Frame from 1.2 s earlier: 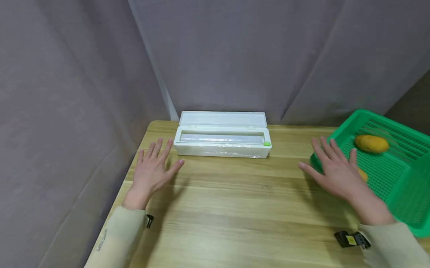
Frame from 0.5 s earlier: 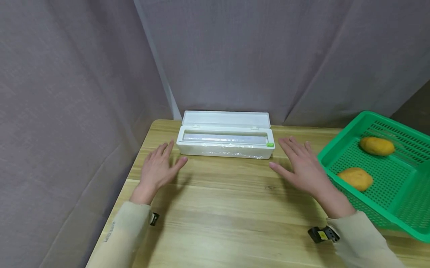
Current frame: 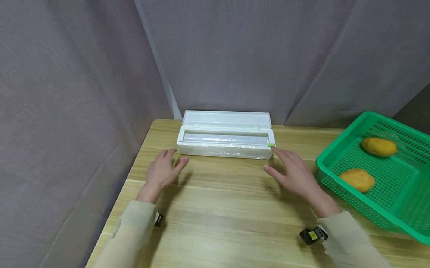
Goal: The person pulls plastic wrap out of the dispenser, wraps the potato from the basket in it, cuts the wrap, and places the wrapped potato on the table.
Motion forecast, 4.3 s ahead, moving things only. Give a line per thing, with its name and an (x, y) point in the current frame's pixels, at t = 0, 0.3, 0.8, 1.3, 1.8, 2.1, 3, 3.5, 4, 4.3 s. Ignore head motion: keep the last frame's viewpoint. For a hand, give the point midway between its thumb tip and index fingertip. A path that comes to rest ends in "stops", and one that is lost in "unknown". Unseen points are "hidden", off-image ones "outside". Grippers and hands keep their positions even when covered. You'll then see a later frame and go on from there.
clear plastic wrap: (225, 150) (225, 150) (225, 150) (226, 150) (225, 150) (225, 151) (226, 141) (227, 135) (227, 129) (227, 125)
left hand: (189, 153) (191, 153) (194, 152) (196, 151) (196, 151) (195, 152) (194, 138) (193, 128) (190, 119) (188, 113)
right hand: (275, 156) (275, 158) (274, 157) (269, 157) (267, 157) (269, 156) (270, 139) (272, 129) (276, 120) (279, 113)

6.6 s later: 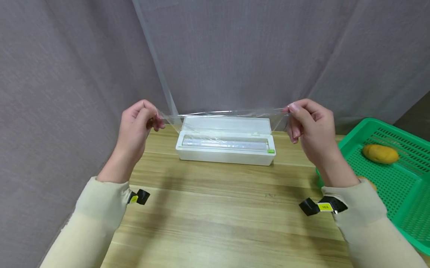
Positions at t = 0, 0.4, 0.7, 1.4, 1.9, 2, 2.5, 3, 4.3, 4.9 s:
clear plastic wrap: (224, 125) (224, 141) (223, 153) (224, 177) (222, 190) (222, 192) stops
left hand: (163, 115) (167, 137) (168, 159) (169, 195) (166, 214) (169, 218) (176, 228) (176, 230) (180, 216) (190, 214)
right hand: (293, 110) (292, 133) (292, 153) (289, 199) (283, 225) (282, 229) (281, 240) (282, 243) (277, 234) (278, 226)

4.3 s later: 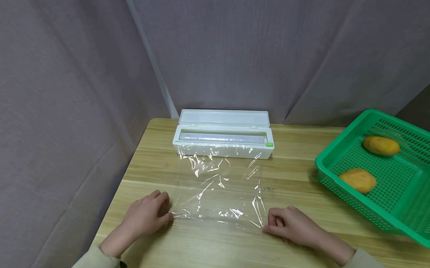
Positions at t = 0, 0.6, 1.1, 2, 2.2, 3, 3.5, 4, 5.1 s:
left hand: (178, 211) (188, 210) stops
right hand: (274, 228) (275, 220) (275, 213) (281, 185) (291, 174) (349, 156) (357, 170) (359, 178) (359, 177)

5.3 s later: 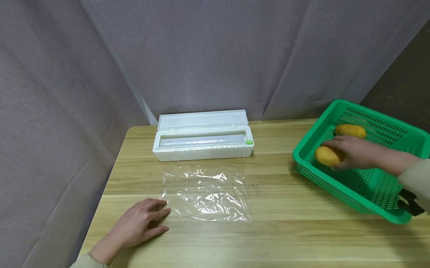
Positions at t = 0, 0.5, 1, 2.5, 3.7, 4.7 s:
yellow potato: (330, 156) (325, 138) (284, 146) (208, 181) (205, 186) (206, 185)
right hand: (333, 158) (325, 141) (285, 148) (212, 182) (216, 185) (249, 218)

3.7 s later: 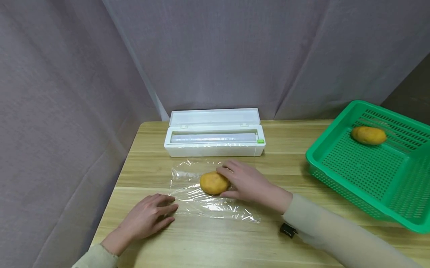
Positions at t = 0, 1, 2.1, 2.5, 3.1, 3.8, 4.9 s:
clear plastic wrap: (211, 188) (213, 187) (214, 177) (214, 176) (215, 175) stops
left hand: (184, 211) (182, 207) (179, 180) (179, 177) (184, 177) (213, 177) (218, 174)
right hand: (226, 183) (259, 218) (258, 184) (256, 179) (256, 179) (256, 178) (238, 182)

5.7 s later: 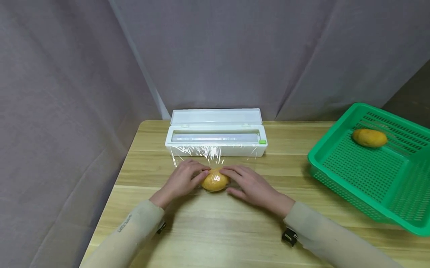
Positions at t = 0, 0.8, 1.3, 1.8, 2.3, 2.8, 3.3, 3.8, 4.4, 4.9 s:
clear plastic wrap: (215, 170) (215, 169) (216, 167) (216, 165) (215, 162) (216, 161) stops
yellow potato: (215, 180) (215, 177) (216, 175) (215, 172) (215, 168) (215, 165) (216, 163) stops
left hand: (217, 171) (216, 176) (219, 177) (219, 172) (218, 167) (219, 164) (220, 161) (221, 160) (218, 156) (217, 159)
right hand: (230, 180) (228, 176) (228, 174) (229, 171) (231, 168) (232, 164) (233, 162) (229, 162) (226, 162) (225, 161)

